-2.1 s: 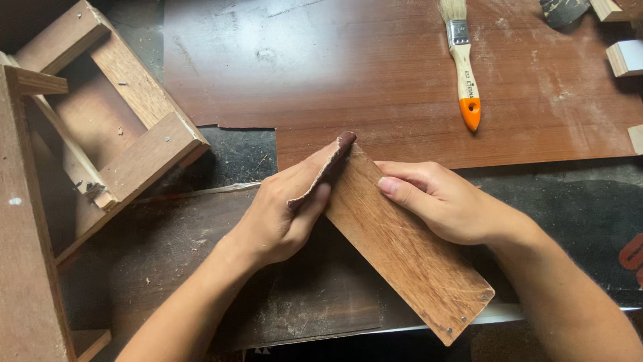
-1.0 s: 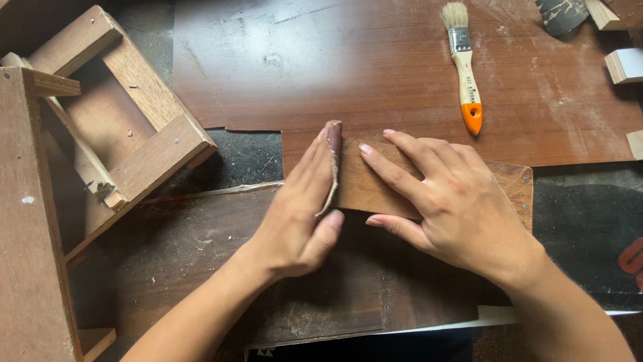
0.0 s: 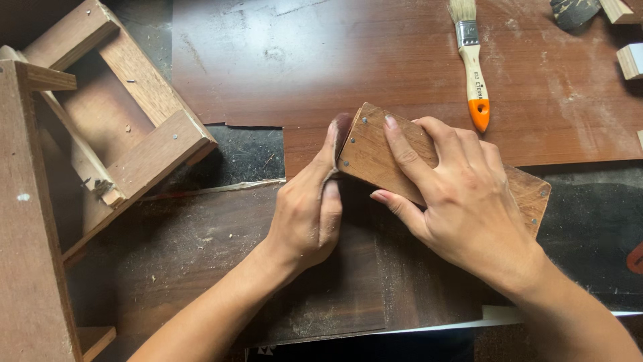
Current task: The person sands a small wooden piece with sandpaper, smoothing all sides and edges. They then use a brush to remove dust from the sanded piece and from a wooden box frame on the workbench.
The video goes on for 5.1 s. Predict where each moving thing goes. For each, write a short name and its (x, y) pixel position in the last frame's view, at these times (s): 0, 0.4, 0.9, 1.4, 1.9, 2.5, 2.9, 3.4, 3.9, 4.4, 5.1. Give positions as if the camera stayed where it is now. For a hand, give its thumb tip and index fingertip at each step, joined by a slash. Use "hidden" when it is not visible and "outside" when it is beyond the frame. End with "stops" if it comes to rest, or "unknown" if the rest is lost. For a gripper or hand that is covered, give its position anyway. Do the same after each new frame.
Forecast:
small wooden board with two end blocks: (442, 176) (440, 183) (446, 196) (441, 198) (441, 198) (439, 191) (439, 189) (440, 186) (439, 184) (441, 189) (435, 200)
maroon sandpaper piece: (338, 146) (329, 168) (335, 204) (338, 204) (327, 225) (353, 223) (344, 216) (334, 198) (336, 194) (336, 203) (333, 196)
left hand: (330, 185)/(330, 124) (302, 188)/(336, 149) (357, 235)/(339, 163) (344, 207)/(337, 165) (338, 258)/(349, 238) (326, 212)/(319, 206) (324, 207)/(319, 201) (322, 175)/(296, 157) (343, 204)/(317, 186) (364, 222)/(327, 141) (350, 205)/(327, 135)
right hand: (375, 205)/(388, 122) (373, 214)/(385, 129) (387, 250)/(373, 177) (342, 237)/(379, 214) (336, 244)/(357, 204) (349, 252)/(360, 231) (349, 231)/(360, 200) (337, 212)/(354, 134) (347, 235)/(352, 107) (355, 196)/(396, 155) (353, 186)/(392, 167)

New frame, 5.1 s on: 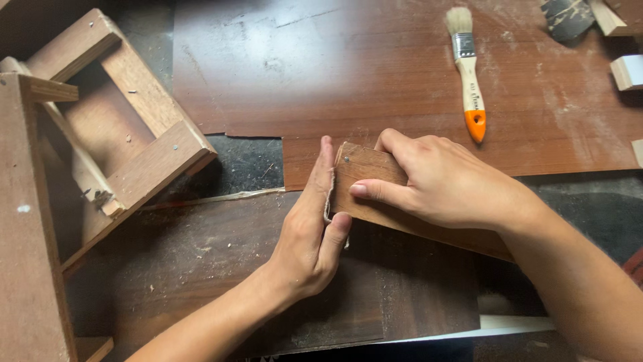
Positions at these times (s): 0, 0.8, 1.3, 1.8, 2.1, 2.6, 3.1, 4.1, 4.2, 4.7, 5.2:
small wooden board with two end blocks: (432, 204) (427, 204) (414, 192) (388, 219) (397, 235) (398, 220) (398, 214) (400, 212) (400, 206) (401, 209) (402, 212)
maroon sandpaper piece: (331, 201) (326, 204) (313, 202) (280, 184) (296, 181) (294, 182) (293, 184) (291, 189) stops
left hand: (348, 210)/(324, 142) (328, 201)/(303, 141) (298, 197)/(293, 137) (252, 160)/(292, 124) (271, 168)/(316, 134) (270, 164)/(315, 134) (265, 161)/(312, 136) (266, 164)/(311, 131) (269, 165)/(315, 134) (265, 165)/(311, 135) (271, 164)/(316, 135)
right hand: (350, 191)/(389, 172) (347, 197)/(379, 173) (359, 187)/(374, 149) (330, 223)/(333, 205) (344, 244)/(321, 192) (339, 223)/(323, 192) (342, 219)/(322, 190) (347, 223)/(321, 192) (345, 209)/(323, 180) (349, 222)/(317, 188) (350, 234)/(328, 210)

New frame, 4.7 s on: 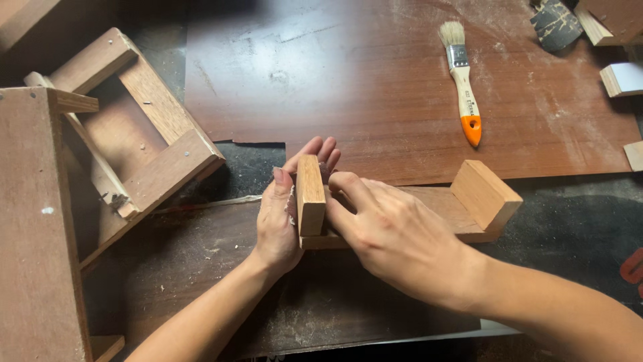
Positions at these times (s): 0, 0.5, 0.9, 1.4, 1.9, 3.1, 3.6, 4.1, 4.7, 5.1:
small wooden board with two end blocks: (406, 211) (407, 214) (407, 214) (409, 211) (408, 206) (407, 210) (408, 200) (407, 194) (432, 165) (437, 200)
maroon sandpaper piece: (296, 193) (297, 194) (299, 194) (298, 195) (295, 197) (298, 192) (294, 192) (291, 183) (286, 177) (292, 179)
left hand: (273, 167)/(317, 139) (279, 165)/(322, 139) (279, 166)/(323, 141) (282, 165)/(326, 142) (277, 166)/(322, 139) (276, 165)/(320, 138) (277, 167)/(321, 139) (264, 185)/(316, 136) (244, 174)/(303, 142) (266, 201)/(294, 143)
right hand: (355, 224)/(323, 190) (355, 235)/(334, 212) (353, 226)/(331, 201) (355, 233)/(326, 202) (352, 216)/(327, 182) (350, 225)/(326, 199) (356, 214)/(335, 189) (343, 212)/(341, 192) (381, 168)/(381, 138) (373, 183)/(363, 177)

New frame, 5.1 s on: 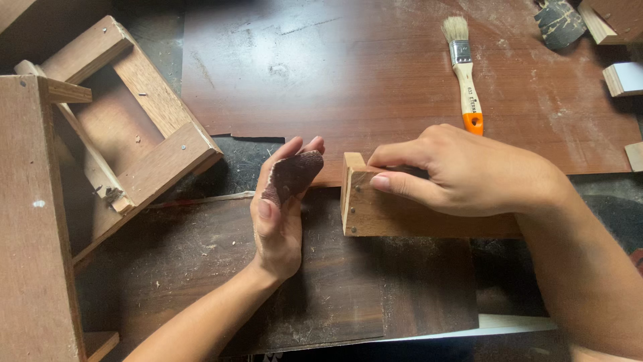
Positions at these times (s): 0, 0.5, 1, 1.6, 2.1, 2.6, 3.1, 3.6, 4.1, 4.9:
small wooden board with two end blocks: (438, 201) (441, 181) (431, 190) (447, 167) (448, 185) (447, 181) (445, 180) (438, 173) (439, 173) (442, 189)
maroon sandpaper piece: (292, 177) (297, 177) (302, 197) (350, 190) (340, 186) (341, 190) (344, 190) (340, 183) (342, 188) (337, 220)
left hand: (266, 200)/(295, 140) (306, 214)/(287, 136) (315, 202)/(324, 151) (363, 222)/(368, 181) (352, 211)/(354, 168) (351, 211)/(355, 171) (354, 210)/(357, 170) (350, 211)/(347, 162) (350, 204)/(342, 151) (342, 240)/(342, 190)
right hand: (374, 183)/(364, 177) (363, 242)/(353, 135) (366, 233)/(349, 161) (371, 197)/(367, 128) (378, 228)/(364, 158) (377, 217)/(363, 146) (372, 214)/(361, 141) (365, 203)/(362, 136) (361, 209)/(362, 139) (370, 229)/(359, 155)

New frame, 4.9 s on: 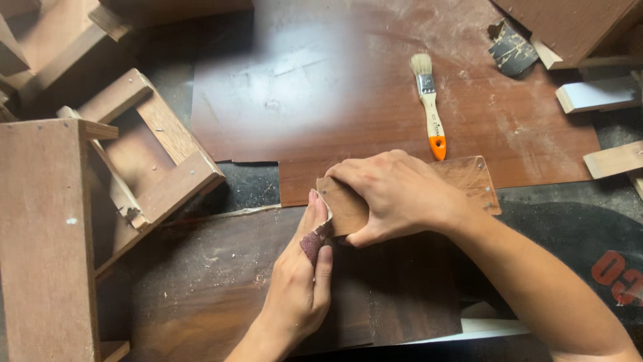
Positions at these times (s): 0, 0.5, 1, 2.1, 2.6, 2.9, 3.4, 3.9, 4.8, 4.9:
maroon sandpaper piece: (318, 229) (318, 215) (317, 207) (293, 249) (324, 263) (318, 214) (311, 216) (313, 231) (318, 224) (318, 253)
left hand: (324, 247)/(320, 203) (326, 228)/(317, 186) (321, 221)/(317, 185) (301, 261)/(302, 225) (336, 271)/(325, 229) (324, 237)/(317, 198) (317, 236)/(309, 193) (320, 248)/(315, 204) (324, 242)/(312, 199) (324, 264)/(313, 216)
right hand: (349, 236)/(335, 173) (349, 237)/(334, 178) (350, 240)/(335, 184) (345, 257)/(330, 195) (346, 257)/(334, 195) (350, 250)/(336, 202) (348, 252)/(329, 196) (351, 253)/(327, 194) (342, 239)/(327, 183) (335, 245)/(326, 180)

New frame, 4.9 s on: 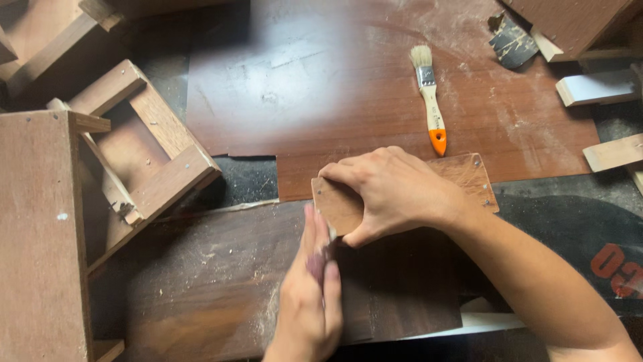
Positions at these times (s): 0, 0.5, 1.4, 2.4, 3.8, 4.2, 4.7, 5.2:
maroon sandpaper piece: (323, 251) (323, 239) (286, 223) (309, 208) (298, 199) (301, 195) (303, 206) (302, 223)
left hand: (328, 262)/(317, 213) (334, 252)/(314, 203) (281, 234)/(302, 216) (308, 207)/(302, 181) (310, 198)/(311, 217) (314, 195)/(312, 211) (315, 207)/(314, 222) (318, 223)/(319, 236)
right hand: (339, 242)/(329, 175) (349, 240)/(330, 177) (346, 244)/(320, 176) (346, 238)/(321, 177) (342, 249)/(323, 187) stops

